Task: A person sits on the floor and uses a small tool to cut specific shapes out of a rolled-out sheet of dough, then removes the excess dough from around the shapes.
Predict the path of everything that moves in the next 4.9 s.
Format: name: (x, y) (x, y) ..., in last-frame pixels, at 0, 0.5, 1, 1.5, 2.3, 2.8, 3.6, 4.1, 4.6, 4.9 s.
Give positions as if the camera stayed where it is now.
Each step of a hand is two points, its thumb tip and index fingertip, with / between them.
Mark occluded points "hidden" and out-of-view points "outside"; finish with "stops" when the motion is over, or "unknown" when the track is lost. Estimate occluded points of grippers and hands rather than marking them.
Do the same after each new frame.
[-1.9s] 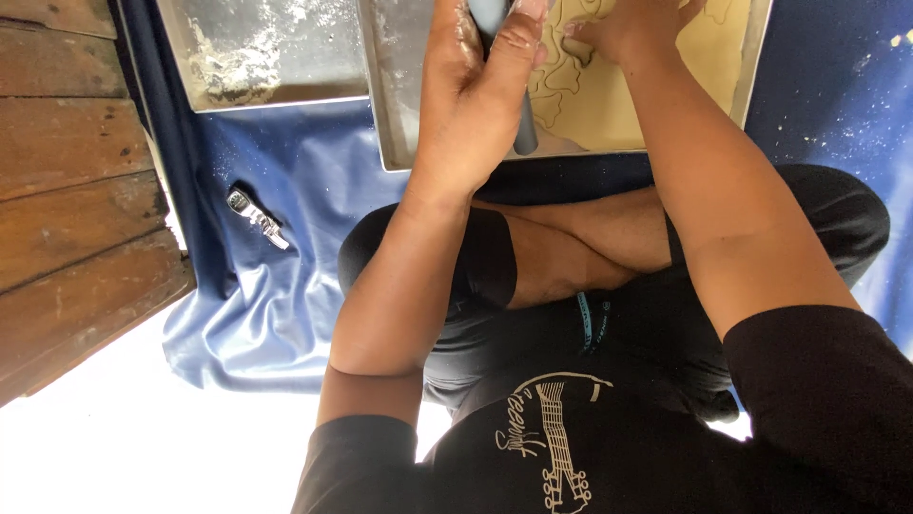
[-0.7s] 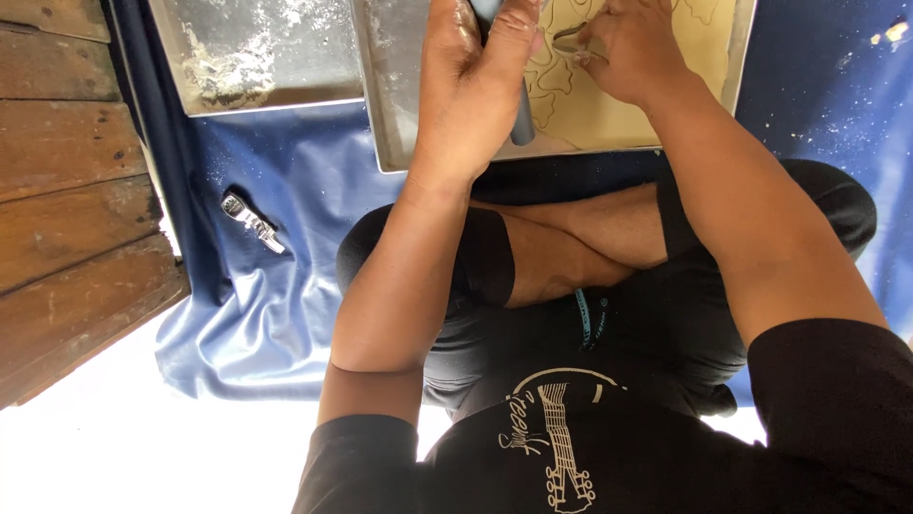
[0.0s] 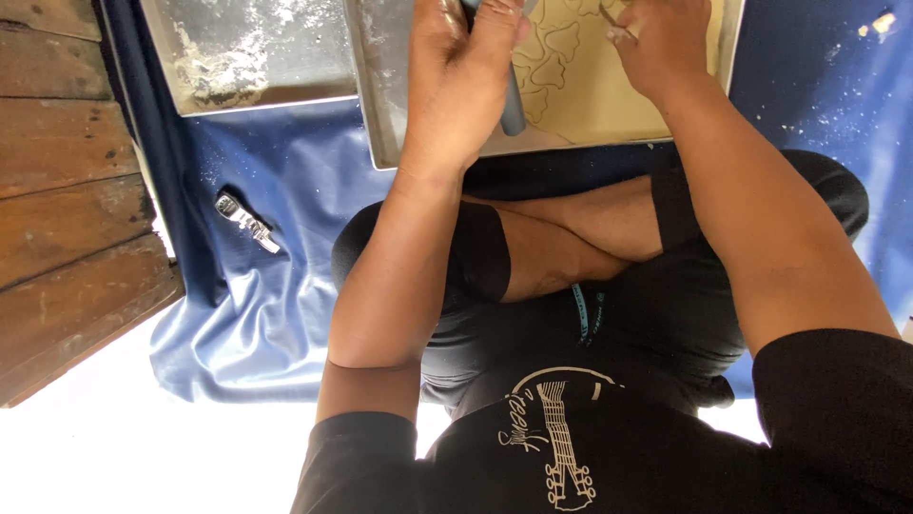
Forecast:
grey-blue rolling pin: (471, 6) (476, 1) outside outside outside outside outside outside (487, 4) (491, 7)
small metal cookie cutter: (616, 17) (613, 53) (600, 41) (594, 41) (595, 38) (594, 38) (601, 32) (624, 46) (597, 36) (598, 36)
right hand: (608, 37)/(617, 31) (608, 76)/(622, 30) (591, 63)/(609, 27) (585, 63)/(604, 25) (584, 58)/(604, 24) (583, 58)/(602, 24) (592, 51)/(614, 14) (617, 63)/(637, 20) (588, 45)/(619, 14) (592, 46)/(612, 7)

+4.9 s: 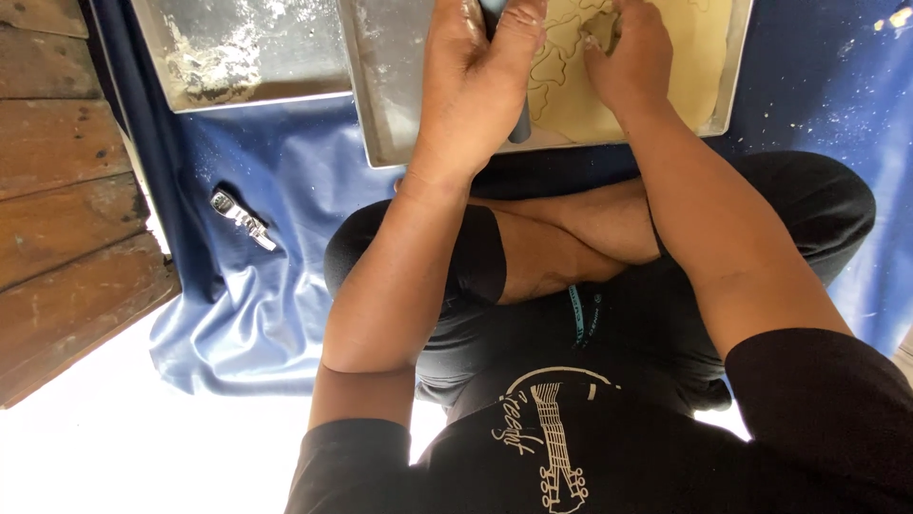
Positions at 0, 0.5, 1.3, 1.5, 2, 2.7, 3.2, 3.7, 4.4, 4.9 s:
grey-blue rolling pin: (492, 9) (489, 9) (481, 10) (481, 10) (483, 12) (480, 9) (481, 9) (465, 8) (476, 8) (471, 15)
small metal cookie cutter: (601, 31) (600, 29) (634, 22) (610, 28) (606, 29) (601, 29) (597, 30) (618, 28) (618, 32) (596, 36)
left hand: outside outside (522, 2)/outside (524, 2)/outside outside/(528, 3) outside (526, 6)/outside (509, 6)/outside (523, 2)/outside (515, 10)/outside
right hand: (595, 41)/(616, 2) (594, 41)/(612, 5) (627, 24)/(636, 30) (598, 35)/(624, 31) (598, 34)/(619, 10) (593, 40)/(603, 6) (591, 35)/(594, 26) (604, 45)/(610, 11) (602, 45)/(610, 18) (606, 51)/(608, 20)

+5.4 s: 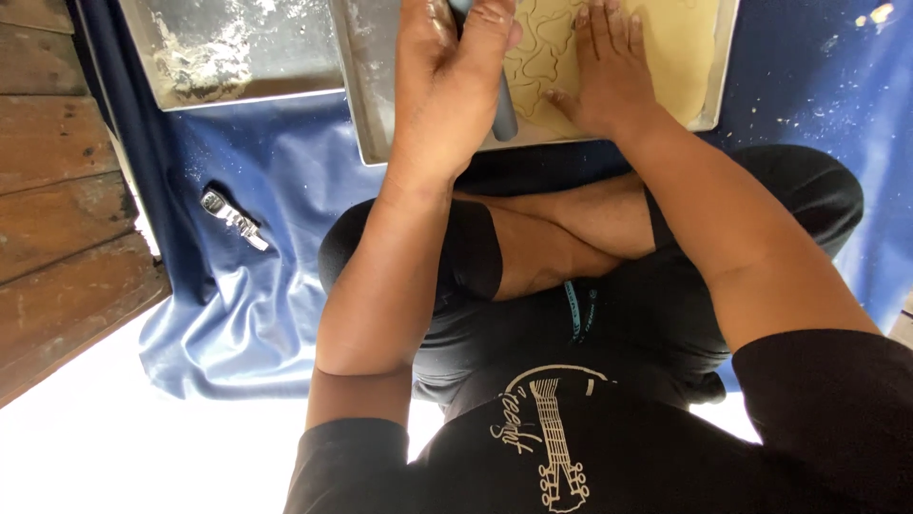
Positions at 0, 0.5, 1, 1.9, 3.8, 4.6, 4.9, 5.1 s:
grey-blue rolling pin: (461, 7) (470, 3) (459, 1) (463, 2) outside outside outside outside
small metal cookie cutter: (589, 28) (589, 28) (589, 28) (590, 19) (591, 21) (589, 25) (644, 5) (631, 22)
right hand: (549, 85)/(589, 7) (540, 94)/(584, 5) (599, 39)/(593, 8) (599, 42)/(598, 6) (603, 46)/(594, 3) (599, 50)/(600, 4) (640, 33)/(663, 13) (634, 52)/(638, 2)

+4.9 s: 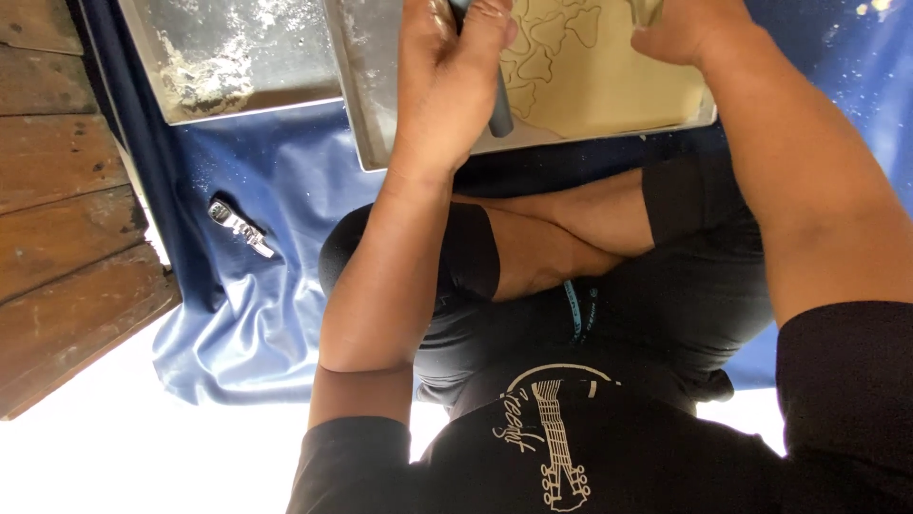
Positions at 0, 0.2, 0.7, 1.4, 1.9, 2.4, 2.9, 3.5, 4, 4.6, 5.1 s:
small metal cookie cutter: (645, 11) (632, 28) (622, 17) (626, 17) (628, 18) (626, 16) (625, 17) (621, 20) (619, 9) (625, 15) (622, 16)
right hand: (642, 39)/(664, 19) (636, 58)/(639, 9) (624, 40)/outside (616, 35)/outside (618, 37)/(645, 12) (637, 21)/outside (621, 33)/outside (614, 34)/(626, 10) (611, 32)/(626, 8) (618, 33)/(633, 1) (617, 26)/(643, 5)

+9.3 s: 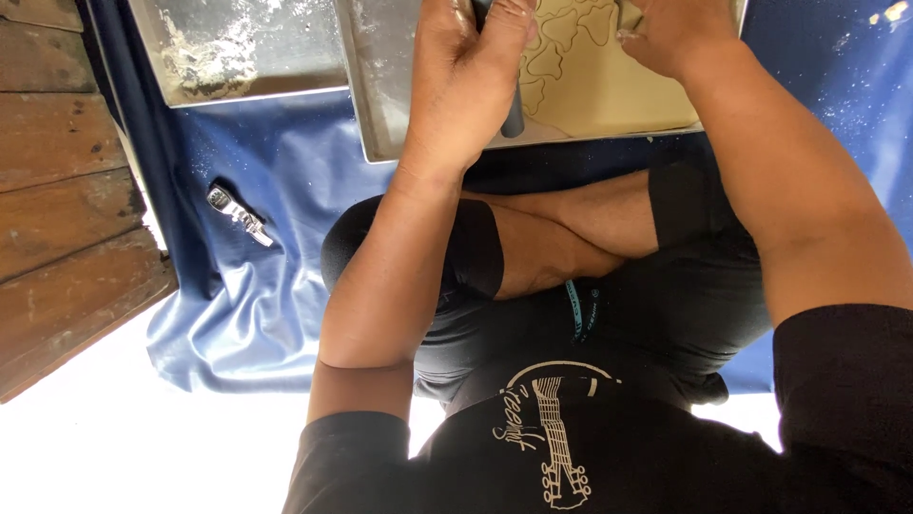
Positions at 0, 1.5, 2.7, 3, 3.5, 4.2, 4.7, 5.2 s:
small metal cookie cutter: (629, 17) (668, 30) (665, 16) (660, 21) stops
right hand: (633, 36)/(641, 6) (664, 58)/(679, 17) (656, 33)/outside (652, 39)/(685, 8) (697, 18)/(711, 14) (659, 36)/(685, 17) (661, 37)/(684, 16) (653, 36)/(675, 18)

